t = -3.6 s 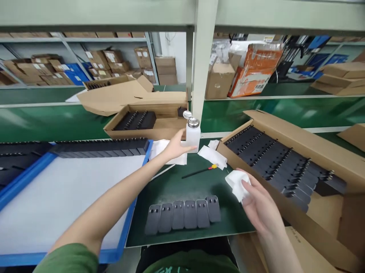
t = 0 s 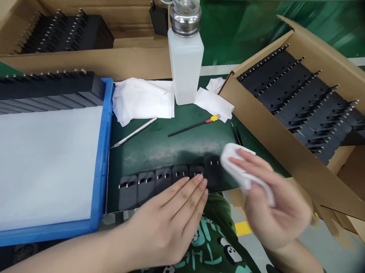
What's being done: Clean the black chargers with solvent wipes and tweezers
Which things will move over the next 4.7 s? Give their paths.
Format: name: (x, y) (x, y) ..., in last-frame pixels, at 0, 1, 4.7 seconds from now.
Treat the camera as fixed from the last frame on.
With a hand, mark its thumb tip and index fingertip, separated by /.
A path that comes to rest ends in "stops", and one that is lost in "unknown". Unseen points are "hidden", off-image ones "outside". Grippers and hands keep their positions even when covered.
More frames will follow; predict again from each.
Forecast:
white cleaning wipe: (242, 168) (201, 163) (254, 158)
left hand: (191, 225)/(207, 199) (188, 212)/(205, 195) (127, 216)/(119, 169)
right hand: (248, 183)/(235, 167) (217, 167)/(197, 178) (253, 156)/(256, 151)

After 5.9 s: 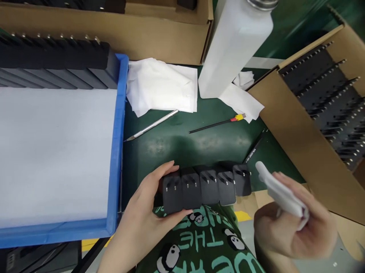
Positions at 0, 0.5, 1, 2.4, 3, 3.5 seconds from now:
white cleaning wipe: hidden (211, 190) (307, 194) (268, 162) (182, 168) (224, 163)
left hand: (183, 202)/(171, 164) (181, 197)/(175, 169) (174, 203)/(152, 166) (201, 233)/(206, 230) (224, 218)/(237, 200) (225, 218)/(236, 199)

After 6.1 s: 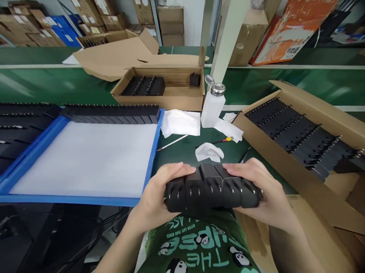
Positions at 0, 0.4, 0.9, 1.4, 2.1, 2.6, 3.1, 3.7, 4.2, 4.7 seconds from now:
pair of black chargers: (185, 193) (183, 198) (183, 192) (186, 185) (190, 181) (182, 177) (179, 184) (181, 191) (177, 187) (175, 189)
group of three black chargers: (231, 192) (237, 199) (229, 190) (216, 181) (217, 179) (221, 177) (227, 186) (226, 187) (222, 182) (222, 181)
left hand: (190, 197)/(181, 165) (191, 204)/(177, 161) (196, 204)/(183, 157) (194, 193)/(185, 162) (201, 196)/(197, 169) (192, 184)/(185, 166) (156, 170)/(184, 166) (156, 175)/(188, 171) (157, 171)/(184, 169) (155, 172)/(183, 169)
right hand: (231, 190)/(228, 173) (235, 202)/(244, 173) (224, 201)/(231, 170) (215, 194)/(213, 178) (229, 197)/(237, 166) (212, 192)/(218, 164) (250, 171)/(218, 161) (242, 172)/(210, 168) (245, 168)/(210, 169) (244, 167)/(209, 169)

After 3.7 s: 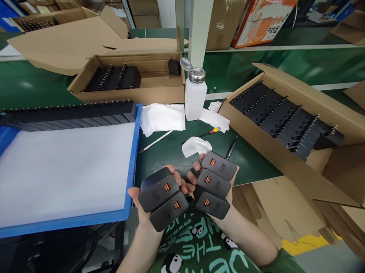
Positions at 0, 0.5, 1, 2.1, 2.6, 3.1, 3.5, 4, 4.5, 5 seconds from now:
white cleaning wipe: (196, 146) (196, 146) (196, 146) (196, 146) (196, 146) (196, 146) (196, 146) (191, 148) (145, 174) (166, 150)
pair of black chargers: (163, 199) (160, 195) (157, 197) (145, 247) (143, 227) (141, 213) (128, 192) (144, 197) (152, 197) (146, 183)
group of three black chargers: (214, 184) (209, 180) (209, 179) hidden hidden (209, 169) (196, 179) (199, 183) stops
left hand: (127, 189)/(170, 174) (130, 183)/(167, 171) (128, 185)/(167, 172) (59, 234)/(157, 194) unknown

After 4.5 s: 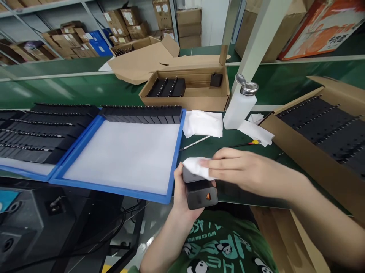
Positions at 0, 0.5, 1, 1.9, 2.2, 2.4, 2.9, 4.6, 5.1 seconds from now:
white cleaning wipe: (197, 167) (226, 149) (232, 152) (222, 154) stops
pair of black chargers: (200, 188) (193, 176) (189, 173) (195, 178) (198, 181) (199, 185) (199, 180) (228, 228) outside
left hand: (184, 160)/(201, 167) (175, 152)/(194, 159) (170, 153)/(191, 158) (174, 154)/(198, 160) (174, 163)/(195, 164) (174, 167)/(197, 165) (171, 168)/(192, 162) (200, 223)/(220, 191) unknown
right hand: (222, 170)/(207, 177) (231, 161)/(204, 158) (244, 155)/(222, 147) (222, 198)/(222, 166) (204, 196)/(201, 158) (204, 201)/(202, 160) (207, 196)/(203, 158) (231, 220)/(220, 216) outside

